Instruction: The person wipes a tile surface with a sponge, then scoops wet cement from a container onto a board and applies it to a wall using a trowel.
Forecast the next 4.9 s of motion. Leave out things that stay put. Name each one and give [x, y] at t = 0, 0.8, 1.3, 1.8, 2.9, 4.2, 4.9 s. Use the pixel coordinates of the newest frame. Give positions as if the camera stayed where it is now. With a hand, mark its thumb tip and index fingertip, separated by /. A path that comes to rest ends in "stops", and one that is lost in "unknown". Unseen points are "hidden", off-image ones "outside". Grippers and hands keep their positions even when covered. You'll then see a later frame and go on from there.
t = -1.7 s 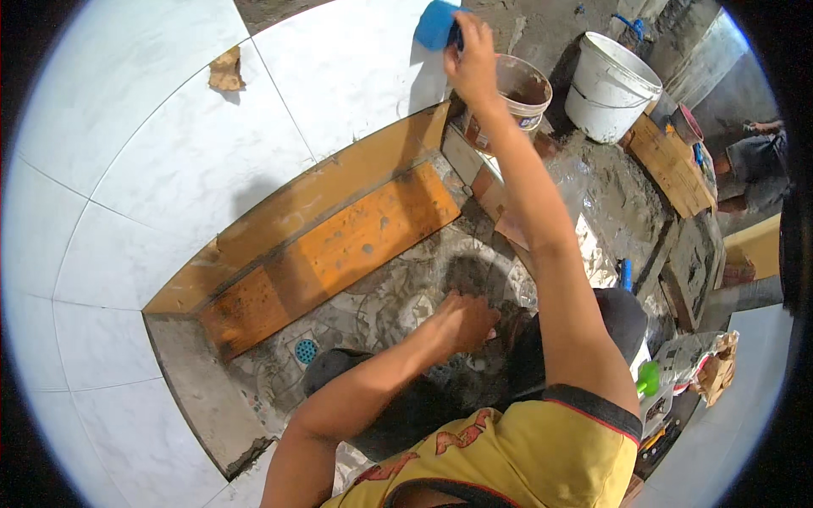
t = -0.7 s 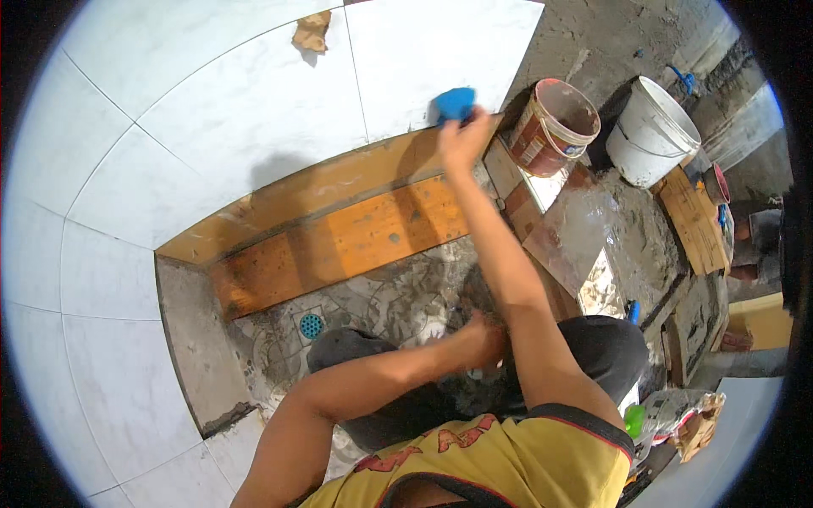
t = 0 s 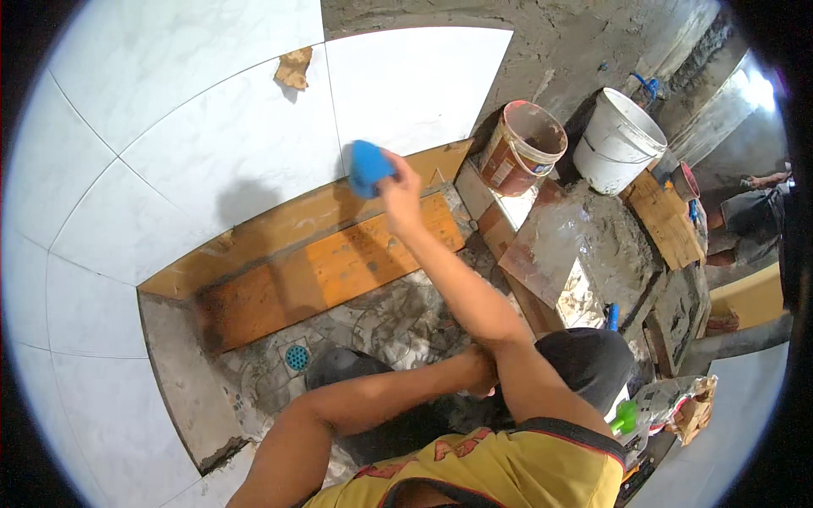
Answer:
blue sponge: [370, 168] [401, 140] [462, 127] [341, 173] [450, 120] [453, 121] [331, 108]
left hand: [487, 387]/[498, 372] [486, 380]/[488, 368] [495, 386]/[506, 369] [507, 404]/[528, 391] [500, 388]/[500, 377] [505, 379]/[517, 363] [508, 364]/[528, 347]
right hand: [388, 172]/[385, 147] [409, 151]/[408, 134] [451, 138]/[457, 127] [358, 177]/[358, 160] [455, 140]/[454, 116] [440, 137]/[450, 125] [319, 140]/[328, 117]

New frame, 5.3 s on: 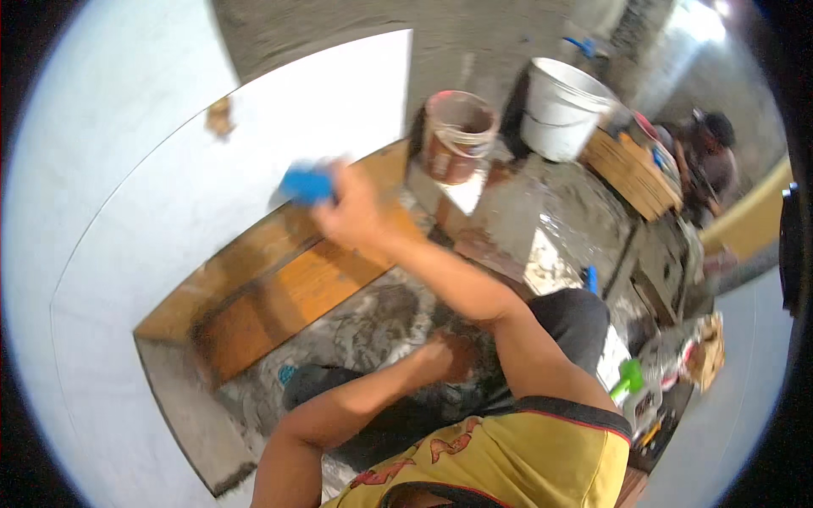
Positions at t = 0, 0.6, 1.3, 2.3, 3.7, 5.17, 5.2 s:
blue sponge: [307, 185] [510, 130] hidden hidden hidden hidden hidden
trowel with blue handle: [591, 267] [591, 267] [591, 267] [591, 267] [593, 267] [595, 251] [596, 250]
left hand: [463, 368]/[470, 354] [420, 230]/[416, 209] [330, 385]/[291, 370] [364, 269]/[341, 210] [443, 274]/[439, 262] [442, 228]/[427, 221] [440, 229]/[426, 222]
right hand: [329, 198]/[326, 177] [549, 155]/[543, 137] [575, 293]/[561, 282] [506, 254]/[502, 251] [597, 284]/[601, 287] [593, 256]/[596, 271] [591, 255]/[595, 270]

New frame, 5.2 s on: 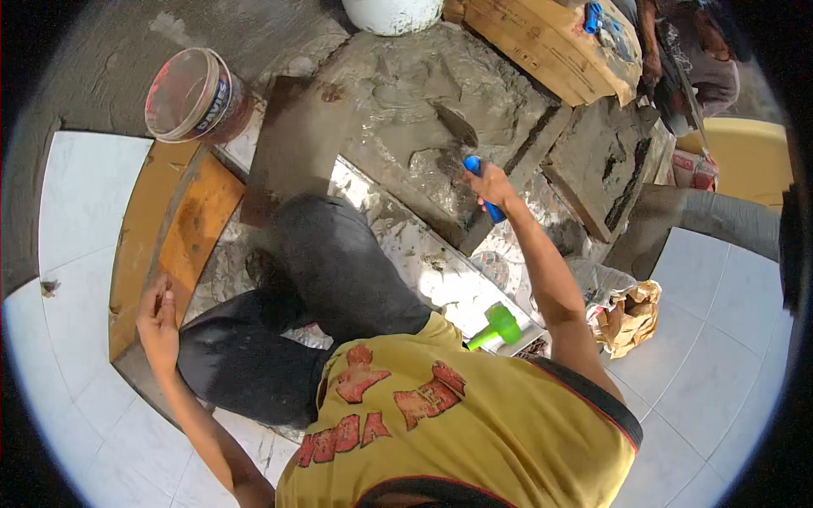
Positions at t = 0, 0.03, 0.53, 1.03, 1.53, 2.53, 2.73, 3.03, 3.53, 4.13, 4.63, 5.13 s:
trowel with blue handle: [467, 154] [467, 153] [429, 139] [421, 77] [467, 69] [474, 120] [465, 71] [428, 79] [514, 138] [463, 138] [484, 123] [485, 142]
left hand: [167, 280]/[165, 266] [168, 279]/[165, 265] [172, 281]/[168, 266] [161, 304]/[161, 295] [175, 316]/[173, 307] [187, 279]/[188, 268] [189, 280]/[191, 268] [193, 287]/[196, 278] [193, 288]/[196, 279] [195, 266]/[200, 257] [185, 286]/[189, 276] [194, 278]/[199, 269]
right hand: [457, 164]/[468, 182] [453, 165]/[464, 181] [425, 150]/[435, 153] [427, 94]/[430, 93] [466, 83]/[472, 74] [484, 139]/[490, 129] [471, 88]/[474, 84] [429, 96]/[431, 93] [493, 141]/[499, 153] [457, 151]/[469, 157] [476, 136]/[486, 138] [481, 134]/[482, 147]

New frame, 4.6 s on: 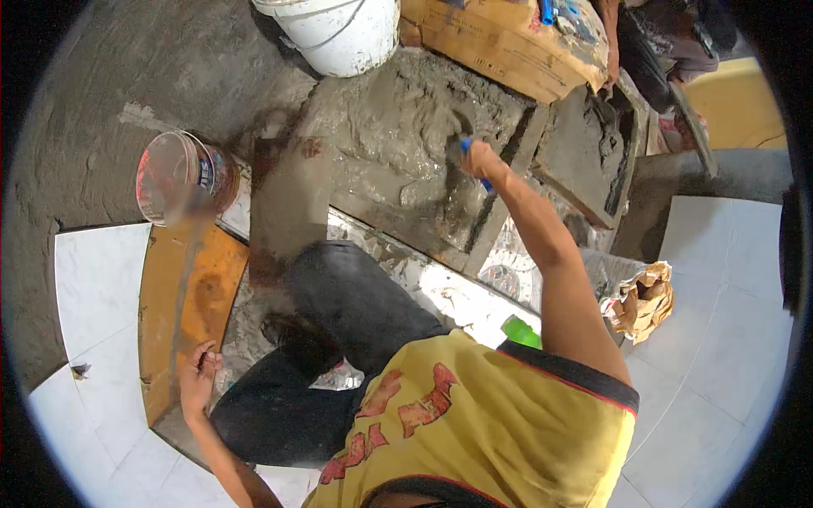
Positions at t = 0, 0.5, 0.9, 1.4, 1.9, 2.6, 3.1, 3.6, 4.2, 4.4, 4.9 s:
trowel with blue handle: [465, 141] [469, 162] [496, 167] [477, 196] [439, 177] [470, 124] [459, 120] [434, 115] [460, 111] [473, 135] [438, 112]
left hand: [210, 354]/[213, 344] [218, 346]/[221, 337] [217, 354]/[220, 346] [221, 360]/[225, 350] [298, 316]/[302, 308] [271, 357]/[270, 344] [202, 352]/[205, 346] [206, 358]/[210, 351] [197, 345]/[202, 339] stops
right hand: [460, 156]/[471, 155] [464, 155]/[467, 167] [491, 175]/[504, 175] [465, 189]/[470, 200] [433, 187]/[445, 193] [475, 139]/[484, 127] [472, 124]/[472, 115] [446, 120]/[448, 112] [462, 127]/[464, 122] [487, 140]/[488, 134] [449, 122]/[450, 118]

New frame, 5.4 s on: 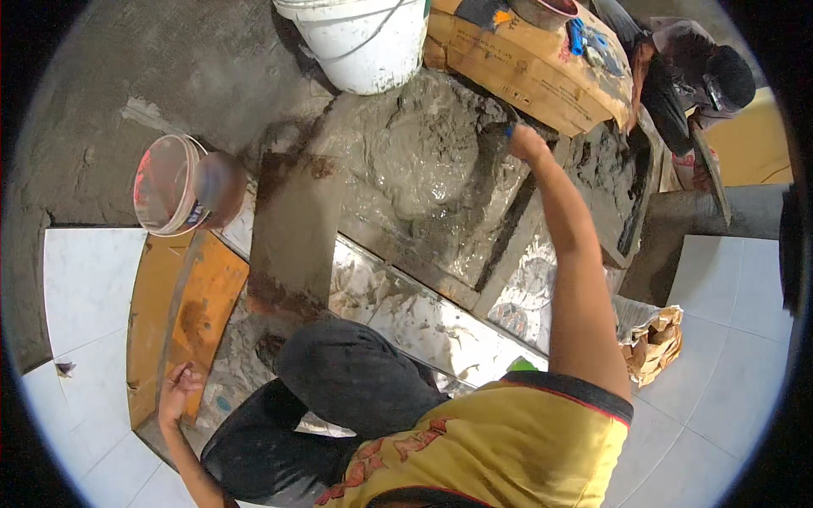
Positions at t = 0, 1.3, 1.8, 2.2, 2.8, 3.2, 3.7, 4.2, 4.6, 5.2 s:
trowel with blue handle: [507, 131] [519, 170] [485, 189] [499, 164] [532, 128] [511, 151] [449, 192] [487, 186] [525, 129] [462, 114]
left hand: [186, 366]/[190, 361] [179, 351]/[184, 342] [174, 342]/[179, 332] [170, 345]/[175, 335] [178, 383]/[179, 376] [182, 440]/[181, 432] [290, 251]/[297, 238] [299, 268]/[312, 254] [190, 314]/[190, 304] [191, 337]/[192, 328]
right hand: [511, 144]/[516, 140] [517, 187]/[524, 190] [485, 205]/[492, 205] [491, 171]/[493, 175] [536, 138]/[541, 126] [512, 164]/[521, 161] [452, 216]/[457, 207] [500, 216]/[505, 210] [527, 137]/[535, 128] [466, 122]/[474, 121]

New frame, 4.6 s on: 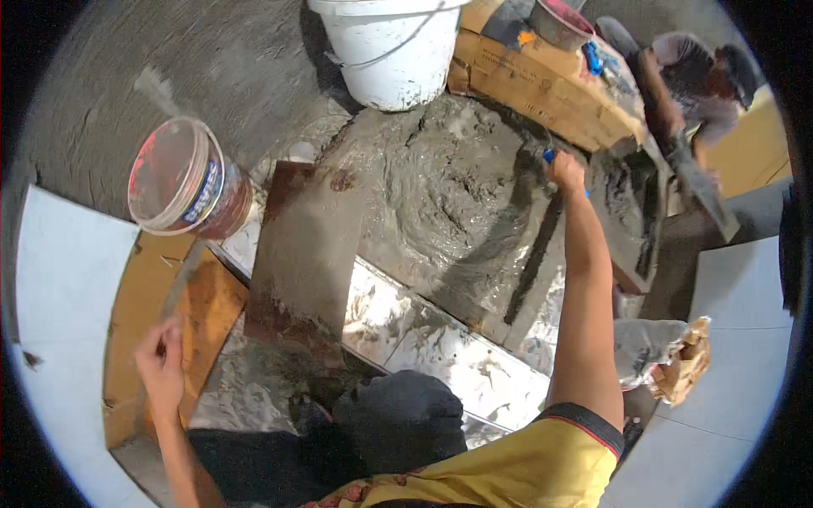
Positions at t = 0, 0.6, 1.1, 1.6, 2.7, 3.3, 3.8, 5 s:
trowel with blue handle: [545, 155] [483, 140] [519, 173] [515, 147] [499, 213] [494, 211] [468, 248] [523, 186]
left hand: [175, 330]/[177, 318] [173, 355]/[176, 345] [262, 328]/[271, 312] [195, 339]/[199, 328] [317, 441]/[336, 431] [295, 397]/[308, 382] [299, 425]/[312, 410] [277, 389]/[287, 368]
right hand: [548, 163]/[555, 154] [487, 148]/[494, 148] [531, 188]/[537, 176] [518, 152]/[525, 151] [505, 230]/[515, 234] [480, 213]/[494, 227] [467, 227]/[484, 247] [522, 197]/[535, 196]

